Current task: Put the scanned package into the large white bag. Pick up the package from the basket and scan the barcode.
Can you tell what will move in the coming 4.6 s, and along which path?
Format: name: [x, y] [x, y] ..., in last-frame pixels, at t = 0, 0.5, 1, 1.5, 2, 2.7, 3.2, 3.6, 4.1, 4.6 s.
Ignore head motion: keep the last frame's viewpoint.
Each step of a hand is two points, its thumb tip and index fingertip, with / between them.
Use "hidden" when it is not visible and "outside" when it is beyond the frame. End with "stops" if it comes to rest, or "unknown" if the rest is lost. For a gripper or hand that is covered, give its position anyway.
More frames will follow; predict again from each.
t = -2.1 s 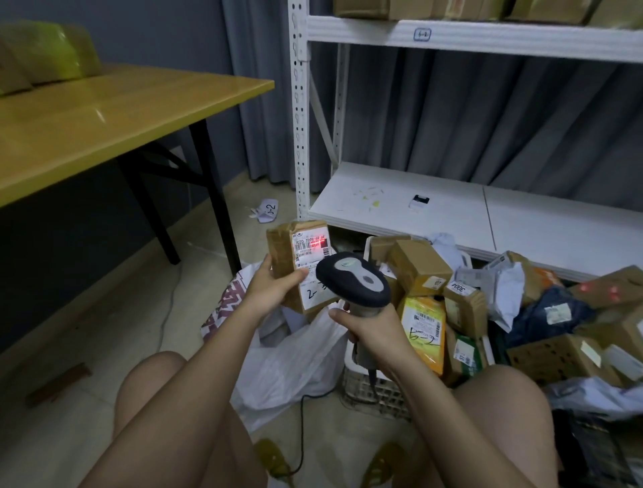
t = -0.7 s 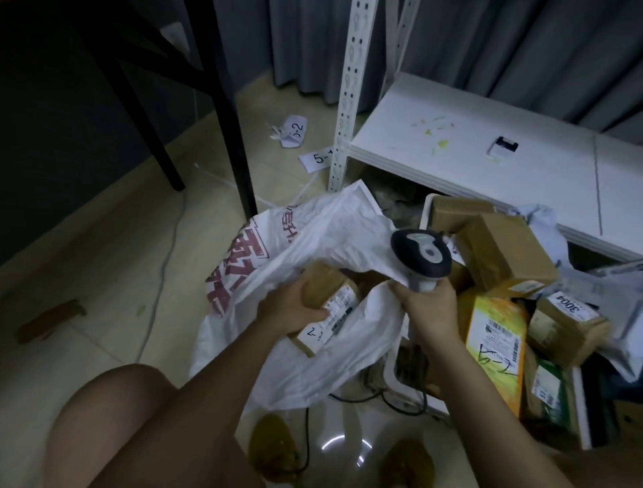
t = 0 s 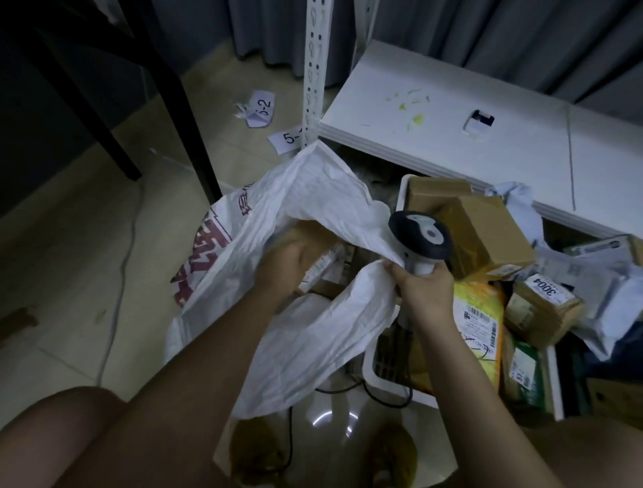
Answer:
handheld barcode scanner: [420, 237] [414, 248] [435, 172] [450, 273] [563, 356] outside [636, 291] [632, 300] [622, 297] [619, 287]
large white woven bag: [289, 282] [291, 290] [282, 262] [280, 299] [276, 283] stops
brown box marked 2-3: [313, 252] [263, 286] stops
brown box with yellow tape: [485, 237] [485, 237] [485, 237] [485, 237] [485, 237] [490, 236] [473, 230] [469, 231] [479, 234] [480, 262]
left hand: [297, 253]/[299, 252] [240, 234]/[239, 243] [160, 168]/[170, 182] [150, 274]/[149, 256] [327, 290]/[330, 265] [524, 252]/[500, 228] [492, 258]/[486, 234] [527, 262]/[476, 221] [510, 241]/[465, 222] [463, 277]/[481, 268]
right hand: [387, 258]/[408, 246] [384, 256]/[403, 254] [397, 200]/[416, 198] [417, 304]/[430, 297] [513, 376]/[532, 364] [599, 317]/[609, 310] [587, 303]/[596, 299] [587, 314]/[590, 308] [586, 310]/[584, 307] [561, 289]/[566, 285]

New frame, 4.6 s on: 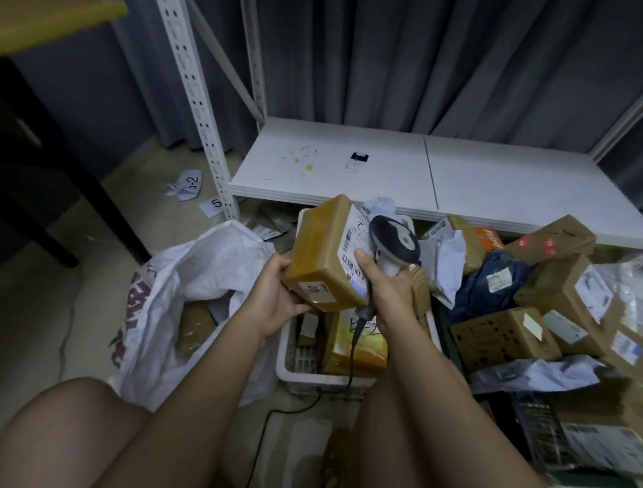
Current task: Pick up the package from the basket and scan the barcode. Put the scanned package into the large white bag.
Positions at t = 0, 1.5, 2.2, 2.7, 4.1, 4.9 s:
handheld barcode scanner: [394, 242] [296, 313] [284, 281] [254, 265] [348, 285] [473, 281]
large white woven bag: [196, 312] [196, 312] [196, 312] [198, 337] [197, 329] [197, 329]
brown box with yellow tape: [330, 254] [249, 290] [169, 272] [188, 322] [189, 330] [189, 330]
small brown box labeled 3004: [420, 287] [420, 287] [420, 287] [420, 287] [420, 287] [407, 281]
left hand: [295, 261]/[315, 254] [218, 289]/[221, 272] [117, 294]/[115, 287] [156, 327]/[134, 314] [247, 277]/[257, 263] [425, 280]/[389, 262]
right hand: [354, 252]/[376, 252] [293, 351]/[299, 334] [270, 315]/[276, 305] [230, 292]/[261, 270] [330, 298]/[336, 296] [443, 286]/[445, 288]

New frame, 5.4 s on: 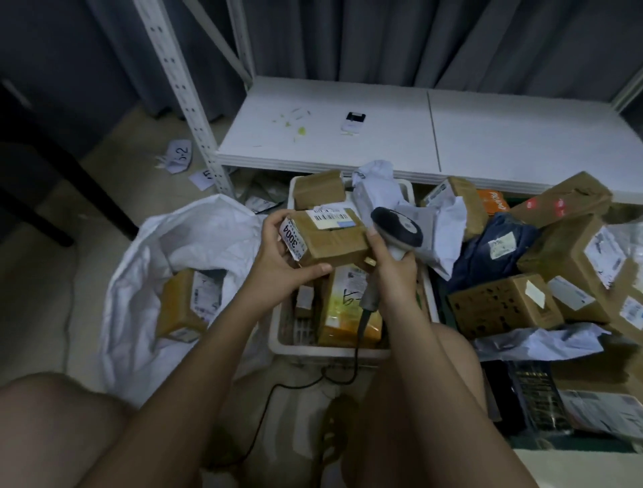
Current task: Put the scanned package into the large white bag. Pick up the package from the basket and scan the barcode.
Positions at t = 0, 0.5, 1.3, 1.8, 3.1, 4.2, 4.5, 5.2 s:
handheld barcode scanner: [396, 230] [316, 230] [274, 236] [274, 251] [237, 305] [273, 221] [247, 211] [222, 137]
large white woven bag: [186, 297] [186, 297] [186, 297] [186, 297] [186, 297] [186, 297] [197, 307] [183, 265]
small brown box labeled 3004: [325, 236] [233, 289] [206, 301] [194, 282] [150, 273] [178, 245] [180, 247] [205, 249]
left hand: [330, 271]/[297, 216] [199, 282]/[213, 285] [195, 279]/[192, 278] [184, 260]/[175, 250] [136, 294]/[115, 261] [203, 248]/[177, 236] [204, 257]/[178, 240] [214, 259]/[196, 231]
right hand: [367, 227]/[389, 235] [270, 263]/[292, 247] [226, 278]/[239, 257] [214, 312]/[258, 252] [226, 345]/[231, 331] [243, 236]/[268, 230] [224, 231]/[252, 229] [211, 173]/[217, 156]

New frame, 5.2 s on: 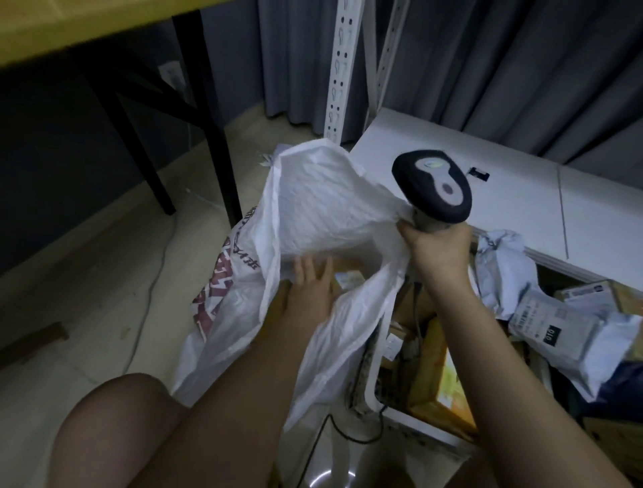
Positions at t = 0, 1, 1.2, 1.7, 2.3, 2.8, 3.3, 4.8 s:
handheld barcode scanner: [432, 188] [475, 88] [437, 168] [466, 205] outside outside [637, 384] [470, 409]
large white woven bag: [301, 282] [292, 258] [289, 285] [289, 301] [283, 288] stops
orange and yellow box: [444, 382] [444, 382] [444, 382] [444, 382] [444, 382] [471, 366] [460, 363] [392, 421]
left hand: [339, 289]/[327, 254] [159, 92]/[167, 107] [179, 190]/[169, 189] [200, 224]/[175, 174] [479, 338]/[476, 307] [518, 427]/[457, 356] [497, 422]/[445, 339] [397, 454]/[369, 392]
right hand: [403, 218]/[417, 204] [444, 137]/[455, 126] [408, 203]/[431, 188] [419, 234]/[445, 235] outside [605, 392]/[610, 397] [591, 390]/[606, 402] [432, 442]/[444, 430]

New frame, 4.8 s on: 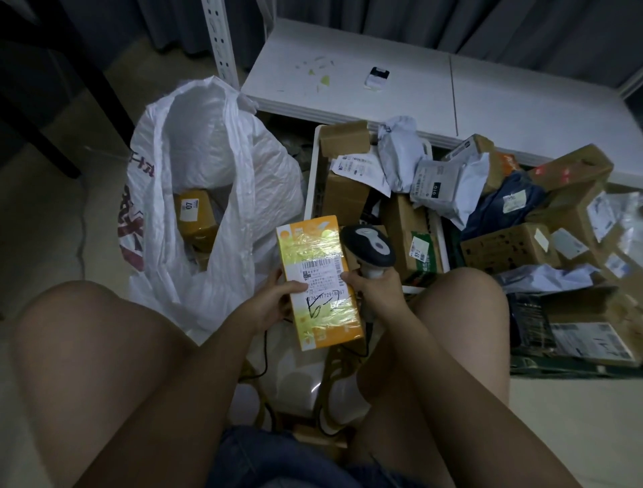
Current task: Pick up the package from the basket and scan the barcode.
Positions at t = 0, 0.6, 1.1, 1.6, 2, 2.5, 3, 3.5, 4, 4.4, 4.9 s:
handheld barcode scanner: [368, 248] [352, 250] [358, 265] [369, 241] [296, 143] [257, 121] [265, 106] [234, 84] [239, 115] [274, 112] [288, 126]
large white woven bag: [211, 206] [211, 206] [211, 206] [211, 206] [211, 206] [211, 229] [212, 223] [216, 224] [224, 228] [213, 234] [214, 233]
orange and yellow box: [320, 282] [307, 252] [308, 252] [298, 266] [191, 252] [150, 226] [156, 218] [125, 217] [115, 223] [129, 208] [164, 188]
left hand: [315, 290]/[297, 266] [299, 262]/[259, 224] [303, 262]/[261, 223] [294, 275]/[248, 227] [184, 265]/[128, 214] [162, 228]/[97, 169] [166, 221]/[103, 166] [134, 221]/[70, 166] [123, 224]/[53, 176] [141, 216]/[86, 158] [192, 194]/[134, 135]
right hand: [342, 277]/[354, 271] [342, 275]/[347, 275] [339, 294]/[353, 308] [341, 269]/[349, 274] [266, 172]/[283, 172] [246, 153]/[267, 139] [222, 121]/[277, 116] [208, 97]/[234, 108] [224, 134]/[244, 138] [257, 143]/[272, 136] [259, 163]/[277, 144]

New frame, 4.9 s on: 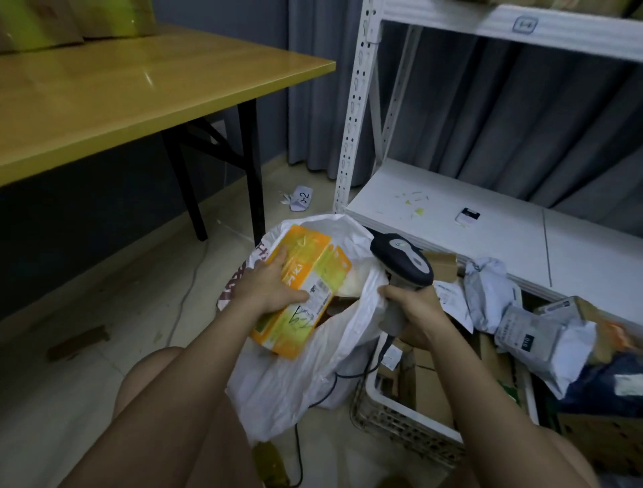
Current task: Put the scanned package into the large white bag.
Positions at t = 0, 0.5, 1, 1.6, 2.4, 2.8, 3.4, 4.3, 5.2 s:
handheld barcode scanner: [402, 262] [419, 248] [403, 238] [391, 229] [459, 173] [434, 240] [413, 234] [459, 297] [556, 349]
large white woven bag: [301, 322] [312, 314] [313, 317] [310, 322] [308, 284] [304, 317] [301, 332] [303, 339] [317, 316]
orange and yellow box: [299, 290] [315, 288] [257, 353] stops
left hand: [309, 294]/[283, 241] [331, 305]/[322, 258] [333, 259]/[338, 249] [291, 229]/[287, 233] [218, 160]/[221, 160] [226, 234]/[227, 214] [240, 251]/[238, 231] [250, 287]/[253, 253] [467, 317]/[463, 320]
right hand: [373, 286]/[386, 271] [396, 270]/[409, 257] [385, 264]/[393, 257] [376, 247]/[384, 242] [433, 198]/[441, 197] [414, 267]/[423, 268] [392, 254]/[401, 246] [430, 312]/[447, 299] [534, 358]/[536, 357]

